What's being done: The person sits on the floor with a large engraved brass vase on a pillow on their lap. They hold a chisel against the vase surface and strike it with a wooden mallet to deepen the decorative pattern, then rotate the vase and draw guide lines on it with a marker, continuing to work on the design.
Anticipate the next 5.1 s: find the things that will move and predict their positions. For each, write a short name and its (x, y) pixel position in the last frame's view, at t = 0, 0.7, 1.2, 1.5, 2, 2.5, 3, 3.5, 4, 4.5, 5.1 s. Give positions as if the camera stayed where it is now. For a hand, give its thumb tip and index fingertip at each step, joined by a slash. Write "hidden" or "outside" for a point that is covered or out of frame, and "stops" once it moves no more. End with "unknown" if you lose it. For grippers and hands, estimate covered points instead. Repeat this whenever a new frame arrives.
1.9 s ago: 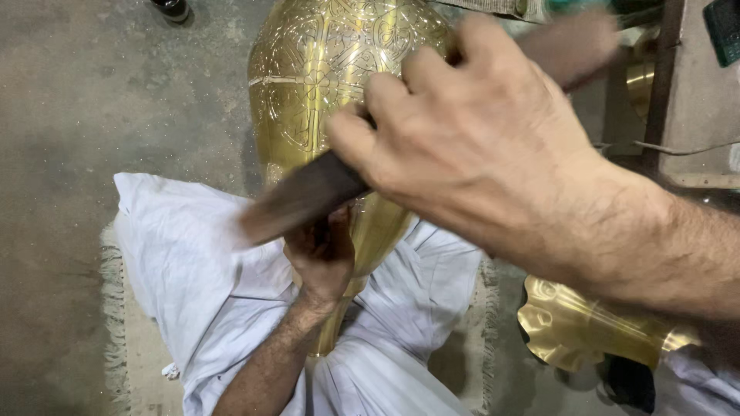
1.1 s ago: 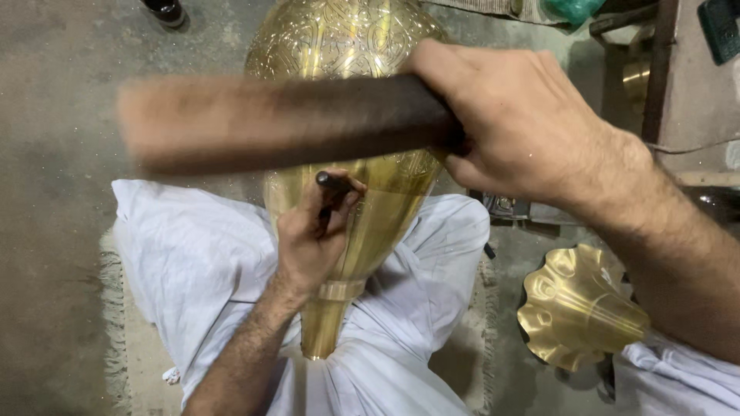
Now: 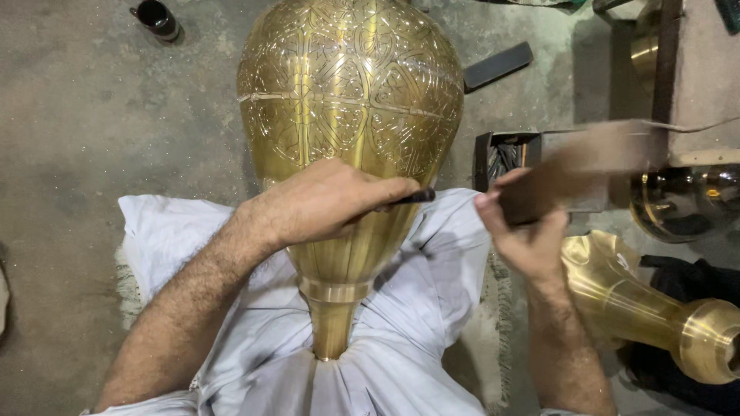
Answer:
wooden mallet stick: (567, 173) (475, 201) (487, 189) (571, 212) (548, 214) (454, 184) (417, 160) (453, 150) (448, 197) (455, 223) (527, 236)
dark metal chisel: (405, 198) (399, 200) (395, 203) (406, 214) (400, 212) (392, 204) (383, 196) (375, 188) (388, 203) (400, 216) (401, 210)
left hand: (370, 211)/(418, 188) (360, 214)/(412, 192) (369, 220)/(407, 195) (378, 212)/(419, 202) (367, 215)/(400, 206) (368, 206)/(382, 194) (338, 218)/(340, 184) (359, 209)/(374, 179) (352, 214)/(359, 216) (365, 217)/(414, 210) (368, 213)/(411, 201)
right hand: (483, 199)/(497, 182) (476, 218)/(490, 196) (458, 217)/(473, 200) (480, 221)/(503, 210) (477, 215)/(495, 204) (478, 192)/(476, 175) (478, 164)/(466, 135) (483, 174)/(479, 148) (476, 207)/(476, 180) (435, 237)/(451, 234) (465, 231)/(483, 221)

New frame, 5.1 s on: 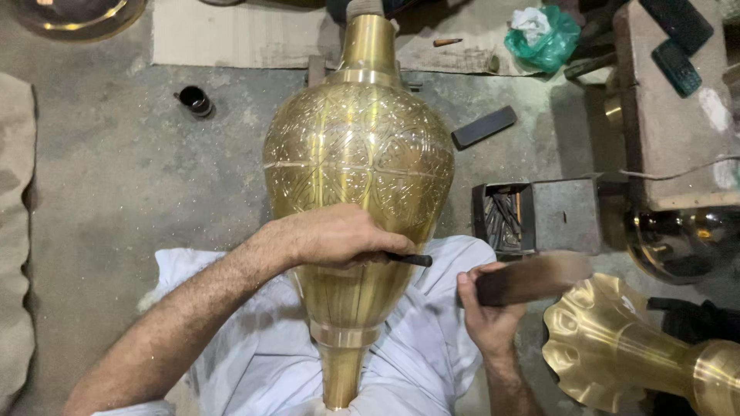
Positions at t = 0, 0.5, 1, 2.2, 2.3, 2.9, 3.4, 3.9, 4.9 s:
wooden mallet stick: (526, 280) (499, 279) (514, 249) (413, 209) (381, 199) (503, 264) (445, 241) (490, 249) (441, 207)
dark metal chisel: (405, 258) (410, 254) (397, 242) (321, 262) (333, 251) (399, 251) (387, 237) (398, 246) (319, 276)
left hand: (374, 261)/(414, 248) (379, 261)/(418, 247) (368, 265)/(405, 234) (340, 255)/(340, 237) (348, 253)/(348, 235) (373, 261)/(408, 244) (370, 263)/(396, 224) (370, 273)/(408, 237) (338, 271)/(328, 252)
right hand: (467, 276)/(483, 266) (451, 287)/(461, 278) (473, 265)/(490, 255) (420, 195)/(425, 183) (448, 213)/(433, 180) (468, 265)/(485, 260) (462, 273)/(471, 249) (482, 261)/(500, 234) (428, 199)/(434, 182)

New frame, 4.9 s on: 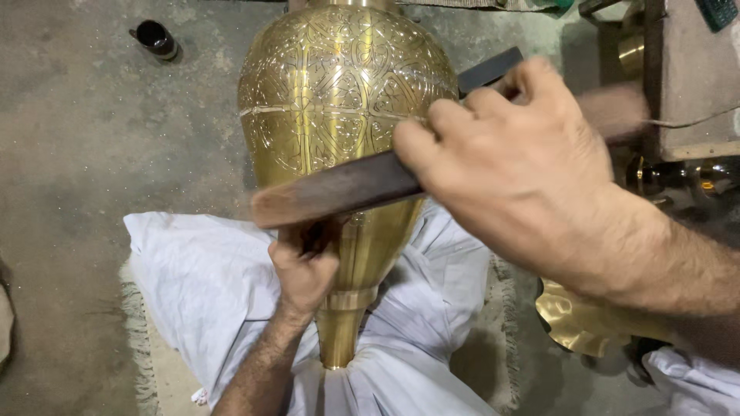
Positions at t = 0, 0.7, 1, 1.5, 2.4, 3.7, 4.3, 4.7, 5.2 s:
wooden mallet stick: (445, 159) (424, 159) (365, 166) (442, 124) (423, 161) (456, 206) (460, 260) (444, 183) (458, 155)
dark metal chisel: (312, 237) (311, 248) (314, 234) (337, 200) (318, 218) (380, 214) (416, 248) (353, 194) (354, 199)
left hand: (331, 231)/(320, 212) (334, 229)/(311, 215) (333, 223)/(326, 207) (348, 219)/(345, 184) (333, 227)/(314, 206) (354, 229)/(387, 204) (372, 248)/(414, 231) (356, 217)/(354, 181) (354, 218)/(351, 186)
right hand: (432, 151)/(438, 131) (388, 168)/(403, 139) (420, 149)/(418, 132) (483, 167)/(482, 124) (462, 159)/(453, 133) (472, 209)/(476, 194) (445, 248)/(466, 238) (458, 211)/(465, 188) (475, 187)/(476, 143)

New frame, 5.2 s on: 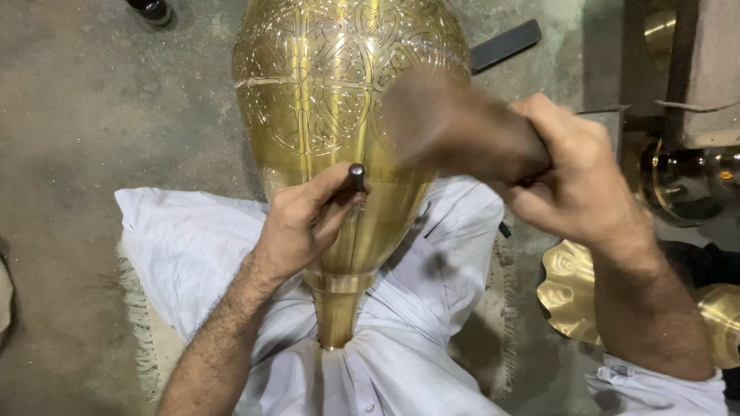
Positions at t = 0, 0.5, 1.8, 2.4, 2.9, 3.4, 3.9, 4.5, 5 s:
wooden mallet stick: (468, 133) (468, 167) (487, 217) (494, 251) (467, 328) (456, 349) stops
dark metal chisel: (355, 179) (308, 220) (301, 230) (257, 237) (207, 252) (183, 287) (164, 316) hidden hidden
white marker pen: (503, 229) (503, 229) (503, 229) (503, 229) (503, 229) (501, 234) (499, 239) (400, 292) (409, 288)
left hand: (355, 199)/(352, 165) (336, 208)/(334, 184) (317, 242)/(303, 225) (278, 250)/(264, 231) (226, 265)/(212, 248) (188, 297)/(163, 284) (179, 304)/(158, 283) (381, 305)/(380, 281) (388, 299)/(383, 281)
right hand: (484, 170)/(488, 122) (491, 144)/(479, 131) (461, 203)/(459, 200) (470, 240)/(478, 230) (445, 293)/(477, 277) (485, 205)/(491, 195) (493, 242)/(502, 221) (393, 290)/(396, 279) (391, 292)/(392, 289)

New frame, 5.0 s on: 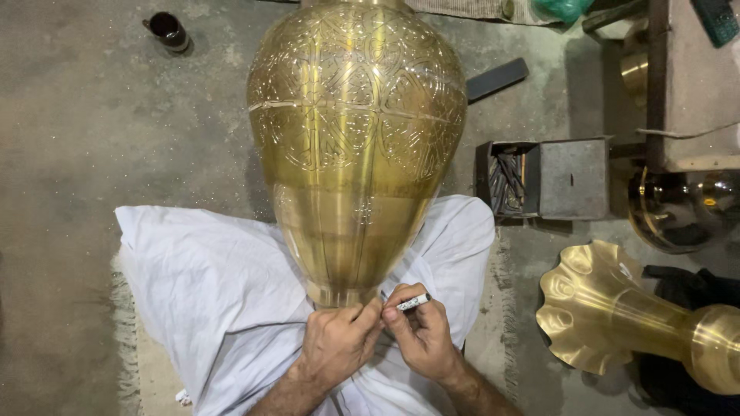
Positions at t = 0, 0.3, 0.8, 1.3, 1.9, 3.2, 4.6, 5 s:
large engraved brass vase: (355, 144) (355, 144) (353, 144) (351, 139) (363, 135) (367, 130) (359, 126) (391, 111)
white marker pen: (407, 304) (439, 292) (392, 323) (380, 322) (514, 354) (540, 284) (555, 226) (480, 251)
left hand: (385, 320)/(380, 300) (345, 318)/(341, 301) (348, 338)/(311, 300) (351, 336)/(323, 300) (419, 370)/(431, 316) outside unknown
right hand: (388, 312)/(390, 309) (438, 289)/(438, 288) (395, 304)/(393, 308) (382, 307)/(380, 309) (530, 347)/(515, 343) (554, 279)/(544, 278) (564, 212)/(567, 216) (478, 254)/(482, 245)

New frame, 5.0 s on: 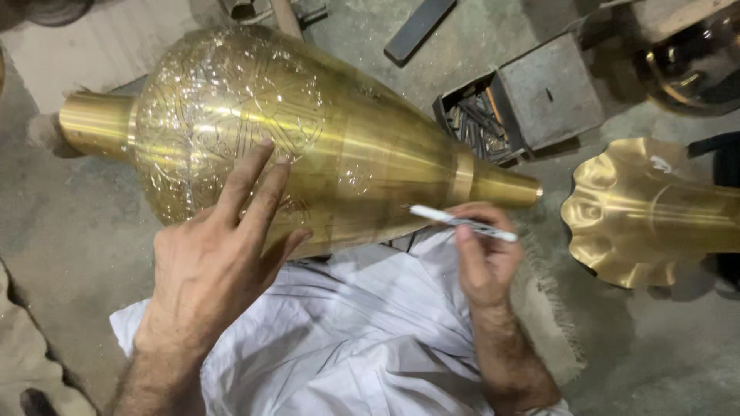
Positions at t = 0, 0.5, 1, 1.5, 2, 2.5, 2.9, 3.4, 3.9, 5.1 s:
white marker pen: (462, 223) (420, 215) (416, 197) (410, 184) (414, 187) (414, 190) (412, 193) (411, 197) (414, 200) (408, 196)
left hand: (300, 239)/(277, 167) (271, 239)/(265, 168) (271, 224)/(262, 152) (267, 217)/(260, 139) (275, 220)/(264, 145) (273, 223)/(266, 144) (273, 223)/(263, 142) (270, 217)/(263, 135) (269, 218)/(263, 133) (255, 212)/(251, 124)
right hand: (465, 224)/(466, 213) (415, 218)/(422, 207) (411, 200)/(417, 190) (404, 187)/(414, 176) (408, 189)/(417, 178) (408, 191)/(416, 182) (405, 193)/(414, 183) (404, 197)/(413, 186) (406, 201)/(415, 190) (399, 196)/(409, 188)

